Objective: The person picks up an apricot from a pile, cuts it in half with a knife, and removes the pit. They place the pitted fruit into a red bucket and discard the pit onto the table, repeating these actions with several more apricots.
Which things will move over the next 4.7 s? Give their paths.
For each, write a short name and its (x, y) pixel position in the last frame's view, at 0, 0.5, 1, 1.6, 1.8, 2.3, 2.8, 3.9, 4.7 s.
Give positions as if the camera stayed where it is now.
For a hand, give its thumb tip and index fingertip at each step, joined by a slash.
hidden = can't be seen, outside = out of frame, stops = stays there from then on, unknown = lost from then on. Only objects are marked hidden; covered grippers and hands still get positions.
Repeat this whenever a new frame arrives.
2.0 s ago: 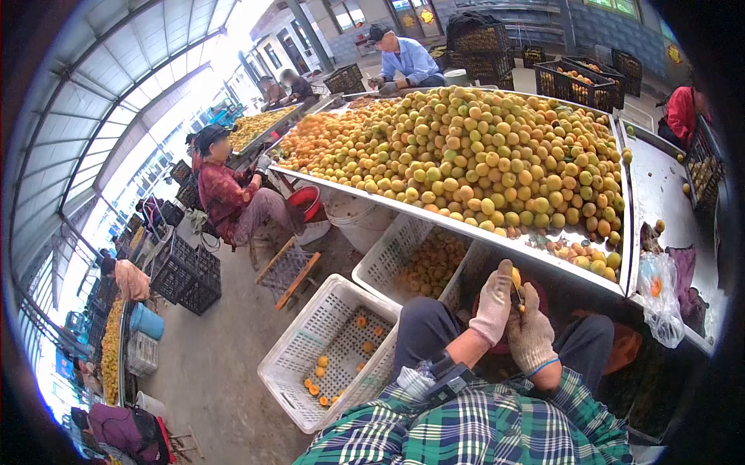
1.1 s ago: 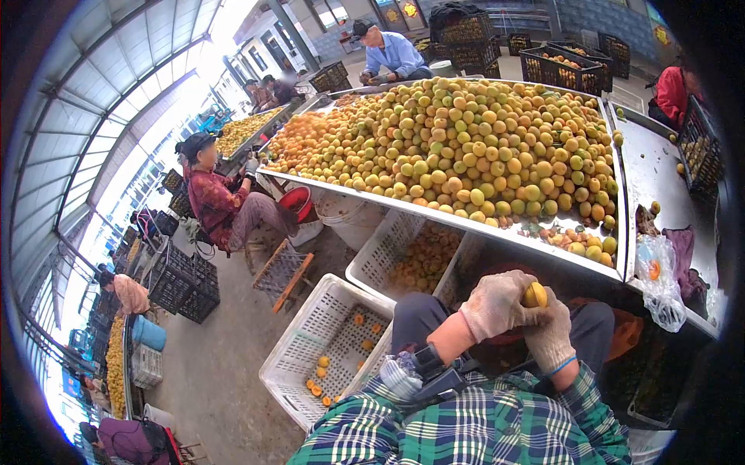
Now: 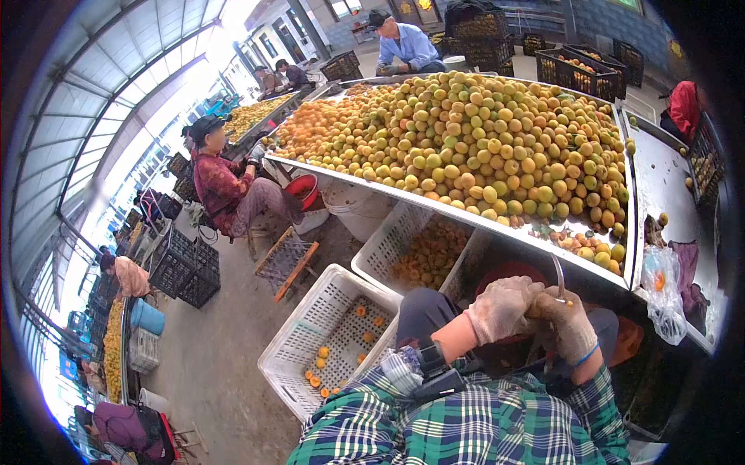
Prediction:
red-handled curved pitting knife: (561, 291) (572, 280) (558, 285) (603, 222) (599, 194) (587, 197) (594, 207) (536, 242) (576, 210)
yellow apricot: (533, 305) (544, 287) (525, 263) (530, 265) (540, 250) (548, 257) (554, 268) (503, 221) hidden
left hand: (539, 325)/(543, 288) (539, 265)/(538, 261) (502, 251)/(525, 240) (521, 232)/(540, 261) (535, 216)/(550, 247) (550, 247)/(549, 246) (557, 245)/(558, 248) (493, 194)/(503, 212) (448, 204)/(433, 204)
right hand: (541, 298)/(535, 297) (562, 273)/(544, 284) (539, 284)/(540, 270) (615, 197)/(592, 191) (600, 173)/(582, 170) (590, 184)/(572, 185) (601, 192)/(585, 196) (526, 245)/(530, 243) (568, 209)/(567, 206)

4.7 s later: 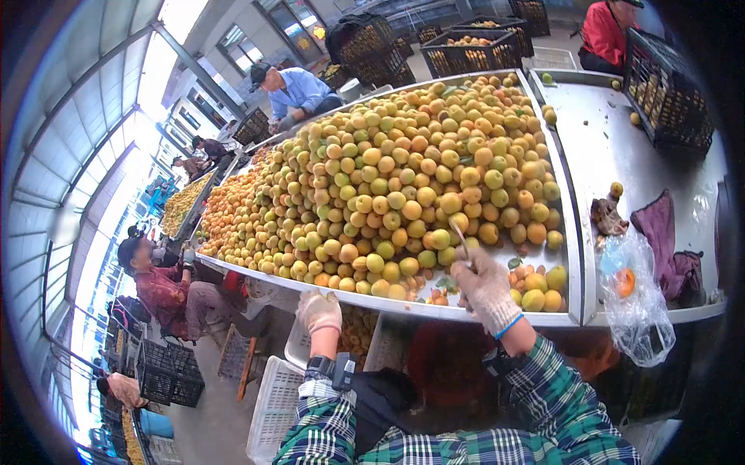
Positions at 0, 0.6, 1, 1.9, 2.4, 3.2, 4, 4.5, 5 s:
red-handled curved pitting knife: (470, 263) (511, 239) (495, 246) (422, 285) (406, 295) (408, 309) (399, 311) (400, 313) (403, 306)
yellow-orange apricot: hidden hidden hidden (395, 285) (389, 300) (391, 307) (376, 298) (381, 299) (387, 294)
left hand: (330, 292)/(317, 295) (399, 275)/(395, 258) (403, 279)/(397, 263) (375, 272)/(404, 270) (370, 282)/(399, 283) (375, 292)/(390, 291) (345, 284)/(382, 283) (354, 288)/(385, 285) (372, 284)/(395, 287)
right hand: (455, 270)/(458, 261) (504, 234)/(500, 219) (489, 248)/(482, 236) (416, 299)/(421, 264) (401, 309)/(404, 276) (402, 322)/(410, 287) (391, 320)/(409, 284) (391, 320)/(408, 286) (393, 313)/(410, 283)

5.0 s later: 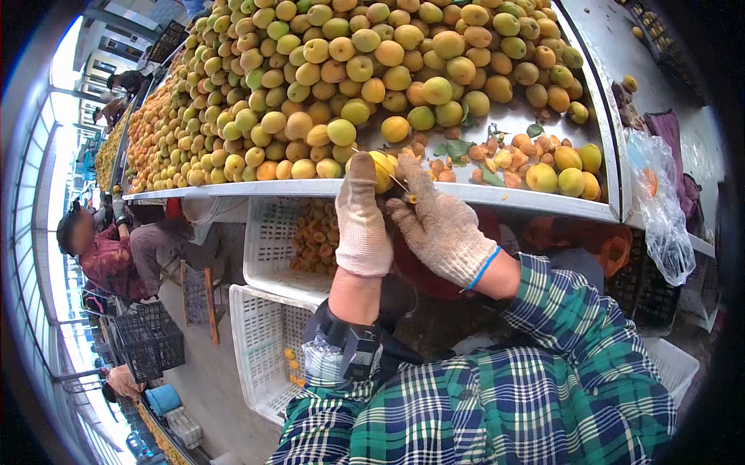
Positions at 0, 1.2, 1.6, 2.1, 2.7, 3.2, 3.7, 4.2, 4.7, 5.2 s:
red-handled curved pitting knife: (404, 189) (407, 206) (404, 211) (428, 224) (435, 222) (431, 216) (437, 212) (425, 204) (442, 181) (451, 177)
yellow-orange apricot: (377, 172) (383, 175) (389, 184) (405, 205) (418, 213) (419, 206) (411, 204) (388, 195) (410, 209) (440, 211)
left hand: (353, 159)/(387, 160) (375, 178)/(397, 164) (375, 182)/(383, 164) (436, 213)/(408, 192) (434, 217)/(421, 185) (442, 214)/(419, 184) (448, 211)/(406, 174) (417, 199)/(377, 165) (439, 234)/(415, 179) (441, 219)/(421, 197)
right hand: (391, 203)/(410, 152) (402, 223)/(420, 167) (402, 230)/(416, 169) (417, 232)/(424, 203) (431, 247)/(414, 223) (429, 220)/(429, 193) (425, 222)/(415, 207) (420, 215)/(419, 199) (414, 214)/(426, 215) (421, 214)/(415, 207)

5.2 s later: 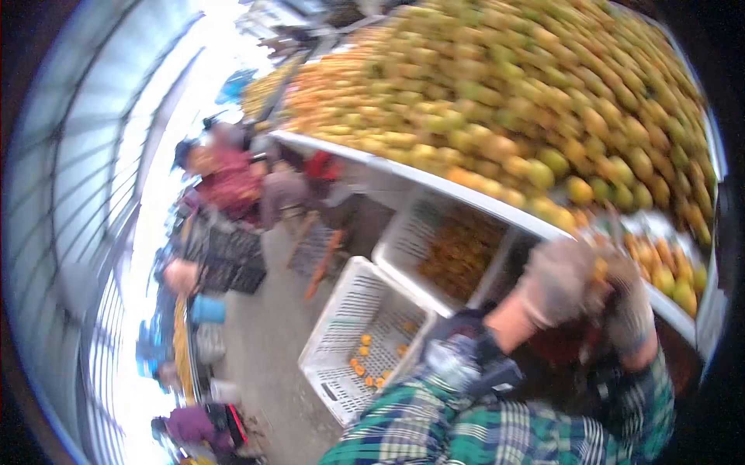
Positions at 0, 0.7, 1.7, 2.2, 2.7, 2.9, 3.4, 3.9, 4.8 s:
red-handled curved pitting knife: (617, 250) (605, 250) (613, 253) (629, 254) (690, 246) (692, 251) (690, 248) (613, 251) (682, 242)
yellow-orange apricot: (598, 273) (579, 240) (572, 247) (569, 254) (610, 282) (619, 287) (607, 274) (601, 256) (602, 276)
left hand: (595, 280)/(589, 256) (577, 227)/(578, 222) (555, 221)/(581, 219) (555, 224)/(573, 226) (608, 244)/(618, 279) (619, 247)/(626, 287) (605, 247)/(616, 243) (595, 240)/(603, 228) (610, 247)/(616, 253)
right hand: (586, 270)/(585, 262) (582, 247)/(572, 250) (587, 259)/(584, 243) (619, 238)/(610, 230) (712, 225)/(688, 198) (712, 227)/(689, 203) (707, 223)/(690, 207) (603, 263)/(610, 246) (696, 209)/(681, 191)

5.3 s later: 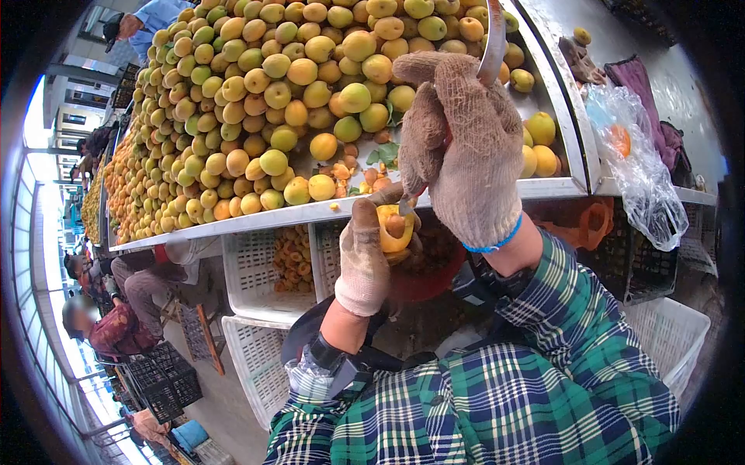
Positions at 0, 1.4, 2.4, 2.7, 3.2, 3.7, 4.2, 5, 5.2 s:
red-handled curved pitting knife: (456, 122) (436, 130) (423, 134) (415, 146) (427, 148) (376, 151) (370, 169) (493, 62) (478, 64)
yellow-orange apricot: (393, 230) (403, 251) (386, 259) (398, 260) (392, 261) (349, 219) (343, 227) hidden hidden
left hand: (356, 201)/(401, 194) (390, 219)/(403, 219) (365, 213)/(407, 240) (400, 245)/(391, 210) (371, 216)/(408, 223) (329, 196)/(350, 185) (314, 193)/(346, 192) (241, 239)/(221, 238) (283, 187)/(264, 173)
right hand: (457, 64)/(403, 74) (434, 75)/(390, 111) (430, 80)/(397, 102) (415, 98)/(371, 136) (432, 98)/(409, 120) (342, 174)/(350, 158) (351, 199)/(352, 195) (456, 54)/(456, 57) (444, 64)/(445, 71)

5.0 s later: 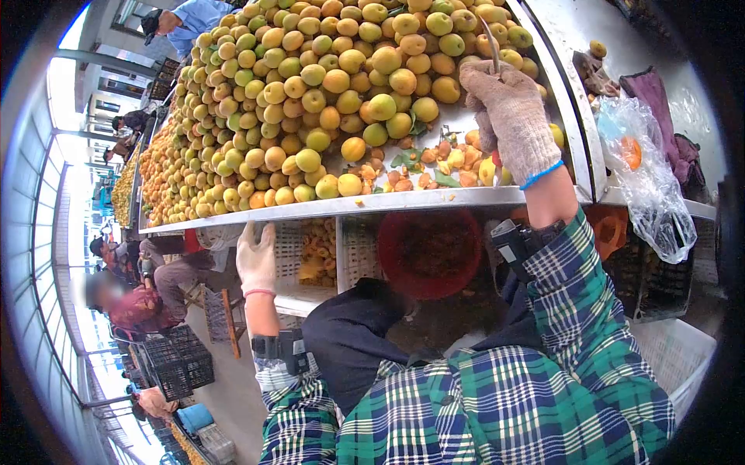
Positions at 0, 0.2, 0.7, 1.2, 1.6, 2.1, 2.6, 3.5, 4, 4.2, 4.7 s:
red-handled curved pitting knife: (496, 77) (485, 78) (471, 82) (415, 156) (364, 178) (360, 199) (364, 203) (363, 213) (362, 208) (362, 207) (357, 212)
yellow-green apricot: (349, 184) (349, 184) (349, 173) (349, 168) (346, 190) (333, 207) (336, 212) (324, 197) (333, 198) stops
left hand: (273, 226)/(254, 225) (314, 181)/(299, 168) (356, 181)/(335, 183) (321, 164)/(351, 156) (331, 189)/(347, 173) (303, 189)/(343, 180) (304, 197)/(343, 188) (295, 199)/(332, 176) (296, 197)/(337, 169) (320, 199)/(331, 173) (324, 199)/(333, 182)
right hand: (463, 70)/(464, 72) (454, 80)/(457, 85) (440, 80)/(442, 82) (399, 133)/(392, 139) (364, 198)/(358, 147) (367, 223)/(361, 167) (358, 222)/(366, 174) (354, 230)/(374, 178) (352, 226)/(373, 174) (363, 229)/(373, 174) (354, 230)/(364, 179)

